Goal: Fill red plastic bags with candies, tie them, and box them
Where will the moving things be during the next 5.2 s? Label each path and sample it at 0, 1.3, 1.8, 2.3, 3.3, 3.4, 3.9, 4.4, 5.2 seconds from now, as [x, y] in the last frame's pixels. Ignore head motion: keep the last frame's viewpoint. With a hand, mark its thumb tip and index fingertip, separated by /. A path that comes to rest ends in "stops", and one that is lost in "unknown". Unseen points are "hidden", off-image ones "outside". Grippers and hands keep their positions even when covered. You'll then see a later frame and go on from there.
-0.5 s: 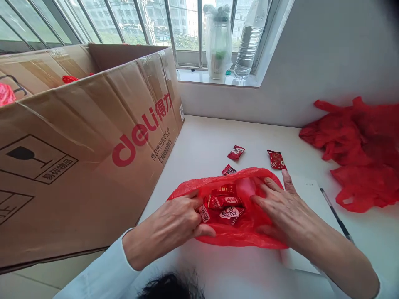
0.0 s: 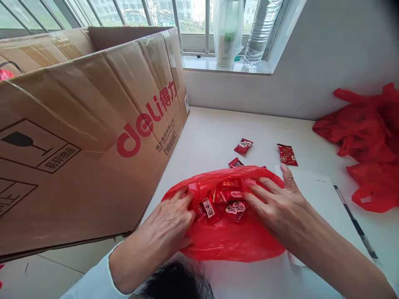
red plastic bag of candies: [226, 214] [226, 201] [232, 204] [233, 203] [235, 204] [235, 203] [241, 205] [233, 203] [252, 185]
left hand: [187, 229]/[190, 224] [215, 202]/[224, 195] [233, 209]/[242, 215] unknown
right hand: [262, 201]/[249, 201] [267, 199]/[264, 206] [279, 203]/[272, 211] [283, 202]/[272, 209] [276, 199]/[251, 188] [280, 200]/[255, 190] [312, 190]/[283, 189] [369, 165]/[330, 171] [282, 170]/[275, 179]

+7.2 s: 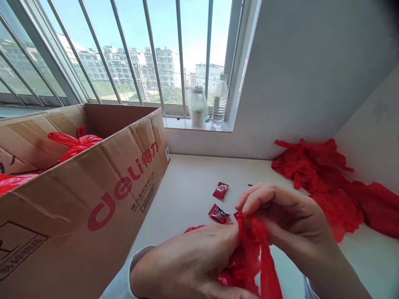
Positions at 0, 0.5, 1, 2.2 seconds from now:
red plastic bag of candies: [246, 262] [251, 257] [238, 268] [236, 264]
left hand: outside/[252, 285] [247, 267]/[246, 201] [261, 257]/[268, 276] [236, 223]/[234, 246]
right hand: [252, 219]/[250, 224] [310, 256]/[277, 199] unknown

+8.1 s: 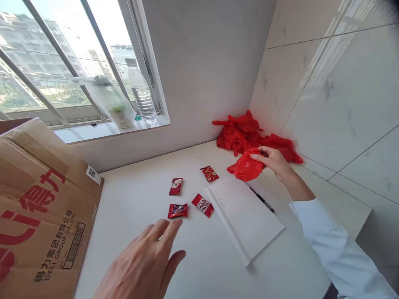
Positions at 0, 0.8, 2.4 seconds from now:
red plastic bag of candies: [247, 166] outside outside
right hand: [250, 155]/[252, 156] [180, 287]/[171, 277] [194, 248]/[196, 238]

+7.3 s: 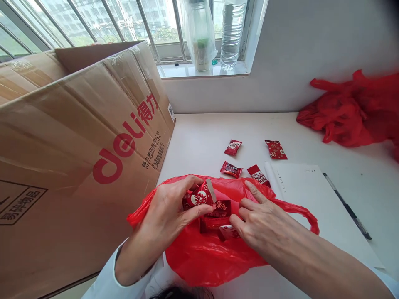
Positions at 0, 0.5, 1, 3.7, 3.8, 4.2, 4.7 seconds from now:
red plastic bag of candies: [215, 234] [216, 222] [215, 221] hidden [294, 216] [259, 204] [236, 213]
red and white candy packet: [200, 197] [203, 210] [211, 209] hidden hidden hidden hidden
left hand: [212, 204]/[208, 191] [209, 211]/[217, 209] [215, 217]/[218, 207] unknown
right hand: [252, 228]/[240, 232] [240, 216]/[243, 225] unknown

